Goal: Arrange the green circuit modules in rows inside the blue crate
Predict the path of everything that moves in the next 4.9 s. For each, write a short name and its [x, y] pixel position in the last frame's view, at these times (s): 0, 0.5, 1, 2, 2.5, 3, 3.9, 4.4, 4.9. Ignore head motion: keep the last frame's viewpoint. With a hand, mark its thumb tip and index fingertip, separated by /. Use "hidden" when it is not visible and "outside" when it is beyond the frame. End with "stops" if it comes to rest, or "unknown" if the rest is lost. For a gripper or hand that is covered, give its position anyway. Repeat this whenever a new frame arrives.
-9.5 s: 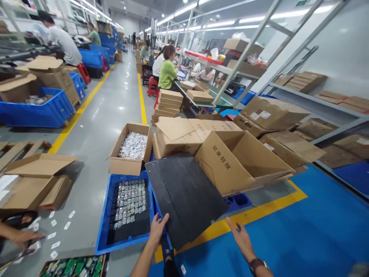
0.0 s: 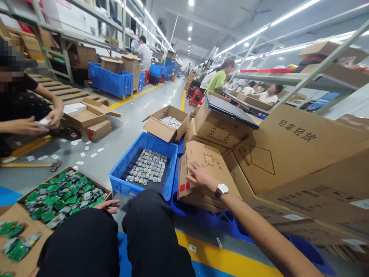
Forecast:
green circuit module: hidden hidden hidden hidden [104, 186] [105, 172] [149, 189] [145, 192] [145, 192]
green circuit module: hidden hidden hidden hidden hidden [112, 168] [149, 184] [150, 180] [150, 181]
right hand: [188, 179]/[188, 172] [173, 168]/[172, 164] [99, 157]/[101, 153] [98, 192]/[95, 192] [100, 183]/[97, 183] [111, 164]/[107, 166] [147, 187]/[147, 185] [148, 181]/[151, 180] [149, 184]/[152, 182]

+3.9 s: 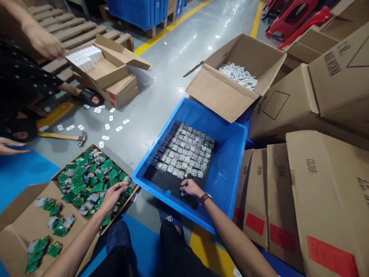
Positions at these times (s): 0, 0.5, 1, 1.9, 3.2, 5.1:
left hand: [128, 184]/[128, 182] [127, 187]/[126, 184] [133, 187]/[132, 185] [131, 187]/[131, 185] [130, 187]/[130, 185] [119, 194]/[118, 188]
right hand: [181, 187]/[182, 185] [183, 180]/[187, 178] [185, 183]/[188, 180] [187, 189]/[190, 181] unknown

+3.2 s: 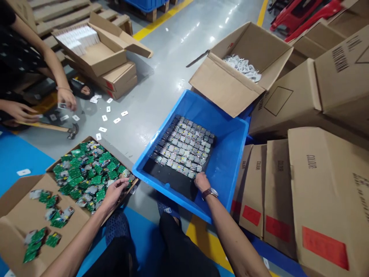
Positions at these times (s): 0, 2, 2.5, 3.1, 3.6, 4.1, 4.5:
green circuit module: hidden [116, 184] [153, 164] [154, 167] [156, 167] hidden hidden
left hand: [129, 180]/[129, 179] [117, 187]/[117, 181] [116, 182]/[117, 178] [117, 185]/[118, 179] [116, 183]/[117, 180] [113, 174]/[112, 174] [126, 164]/[126, 161]

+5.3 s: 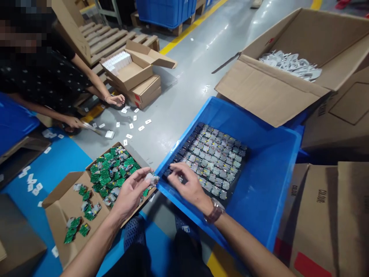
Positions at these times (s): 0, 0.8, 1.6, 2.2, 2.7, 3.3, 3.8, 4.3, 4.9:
green circuit module: [152, 179] [186, 193] [184, 183] hidden hidden hidden hidden hidden hidden
green circuit module: hidden hidden hidden hidden hidden [148, 184] [199, 187] [190, 189] [191, 187]
green circuit module: hidden hidden hidden hidden [146, 188] [133, 170] [141, 172] [144, 174] [142, 177]
left hand: [152, 178]/[151, 168] [143, 193]/[145, 188] [143, 188]/[146, 177] [149, 192]/[149, 179] [149, 187]/[147, 185] [133, 170]/[138, 164] [143, 173]/[145, 171] [147, 174]/[149, 170] [146, 172]/[149, 171]
right hand: [170, 176]/[169, 165] [185, 194]/[184, 186] [183, 183]/[180, 177] [159, 194]/[152, 188] [151, 195]/[145, 190] [140, 186]/[139, 176] [199, 189]/[198, 190] [192, 193]/[192, 186] [191, 188]/[191, 184]

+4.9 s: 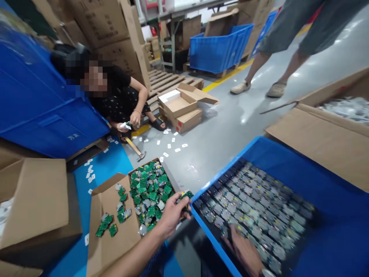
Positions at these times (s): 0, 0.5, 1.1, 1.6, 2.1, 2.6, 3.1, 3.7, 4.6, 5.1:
green circuit module: [184, 198] [215, 222] [245, 246] [235, 247] [235, 247] [235, 247] [235, 239] [234, 237] hidden hidden
green circuit module: hidden hidden [213, 207] [213, 208] [222, 211] [251, 259] [241, 250] [243, 252] hidden hidden
right hand: [226, 233]/[225, 227] [217, 209]/[213, 204] [244, 249]/[238, 234] [242, 246]/[238, 242] [221, 209]/[219, 202] [244, 256]/[246, 254] [236, 249]/[240, 240] [238, 252]/[244, 247] [224, 226]/[225, 222] unknown

